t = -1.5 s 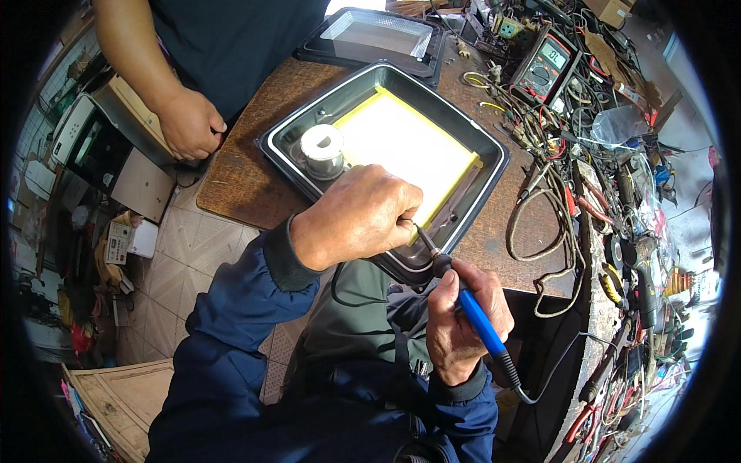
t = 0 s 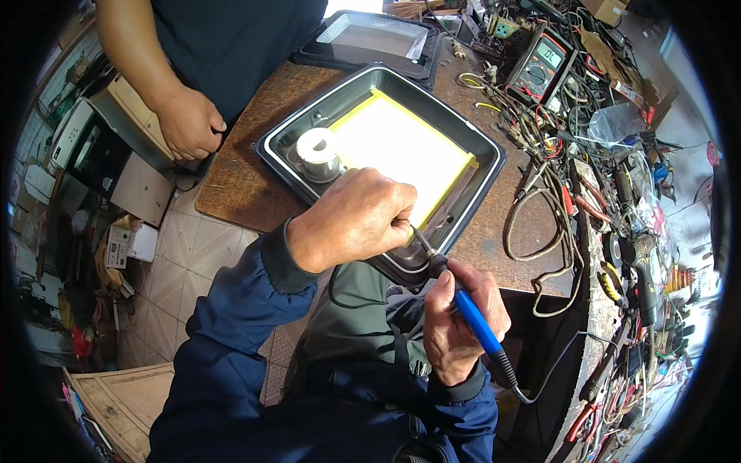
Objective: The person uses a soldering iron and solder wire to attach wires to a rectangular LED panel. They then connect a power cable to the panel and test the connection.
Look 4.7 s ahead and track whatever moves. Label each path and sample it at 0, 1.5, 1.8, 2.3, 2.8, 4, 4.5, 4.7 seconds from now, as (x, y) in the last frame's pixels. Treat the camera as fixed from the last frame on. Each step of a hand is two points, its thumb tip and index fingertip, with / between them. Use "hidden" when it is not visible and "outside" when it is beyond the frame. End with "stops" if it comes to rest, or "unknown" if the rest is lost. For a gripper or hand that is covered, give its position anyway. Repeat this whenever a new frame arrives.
blue-handled soldering iron: (460, 296) (458, 295) (458, 295) (462, 295) (462, 295) (469, 151) (451, 155) (441, 154)
right hand: (441, 274)/(452, 261) (440, 274)/(452, 263) (439, 273)/(451, 262) (442, 274)/(453, 262) (445, 273)/(455, 263) (464, 134)/(462, 144) (441, 135)/(449, 151) (431, 135)/(436, 150)

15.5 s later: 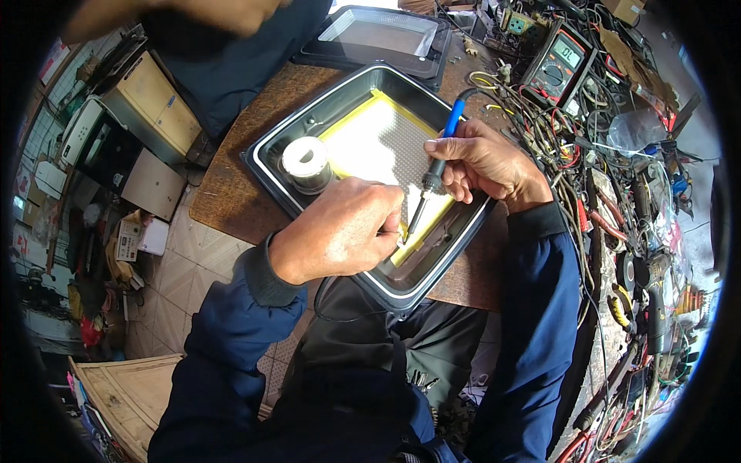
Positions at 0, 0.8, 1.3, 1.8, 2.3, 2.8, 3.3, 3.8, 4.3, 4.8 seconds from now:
blue-handled soldering iron: (438, 166) (435, 166) (444, 157) (443, 157) (442, 156) (442, 156) (444, 152) (492, 104) (608, 120) (594, 164)
white spool of solder wire: (307, 164) (307, 164) (307, 164) (307, 164) (307, 164) (307, 164) (307, 164) (307, 162) (338, 106) (497, 102)
left hand: (390, 229)/(380, 224) (391, 231)/(381, 224) (392, 230)/(382, 223) (389, 229)/(381, 223) (392, 217)/(382, 213) (393, 224)/(384, 217) (388, 223)/(391, 207) (310, 187)/(284, 121) (348, 128)/(345, 74) (493, 115)/(494, 89)
right hand: (427, 145)/(437, 160) (425, 143)/(435, 159) (434, 136)/(440, 150) (434, 137)/(442, 152) (434, 133)/(442, 150) (436, 134)/(443, 151) (438, 132)/(444, 151) (502, 80)/(493, 98) (628, 109)/(610, 110) (579, 149)/(595, 138)

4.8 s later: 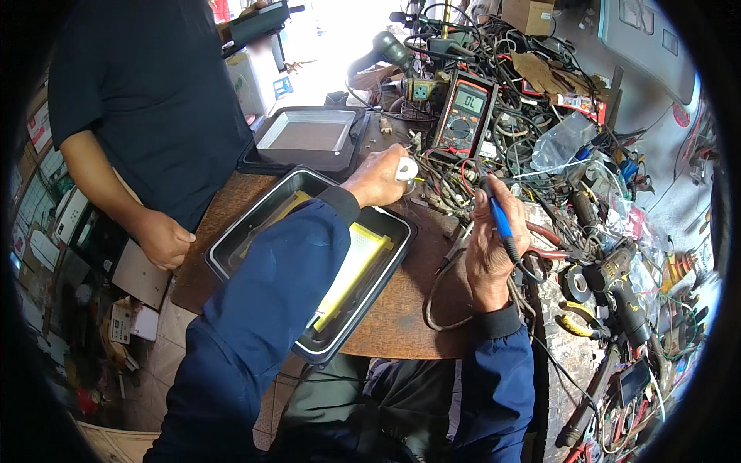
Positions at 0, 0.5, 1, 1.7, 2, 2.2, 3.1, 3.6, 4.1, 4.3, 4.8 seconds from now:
blue-handled soldering iron: (494, 203) (434, 205) (414, 231) (429, 292) (407, 321) (383, 343) (358, 323) (330, 340) (331, 342) (333, 336) (336, 335)
rectangular LED panel in black housing: (318, 257) (318, 257) (319, 262) (325, 263) (352, 262) (368, 264) (361, 275) stops
left hand: (408, 185)/(405, 161) (255, 246)/(242, 227) (250, 268)/(233, 238) (264, 222)/(272, 194) (313, 205)/(323, 188) (338, 201)/(354, 183) (303, 262)/(302, 215) (304, 270)/(307, 239) (302, 273)/(305, 248) stops
right hand: (476, 194)/(490, 177) (434, 207)/(423, 181) (405, 232)/(405, 209) (410, 310)/(411, 283) (385, 340)/(380, 317) (364, 362)/(356, 340) (351, 352)/(343, 308) (327, 370)/(311, 327) (341, 362)/(311, 323) (350, 361)/(315, 318) (349, 363)/(316, 320)

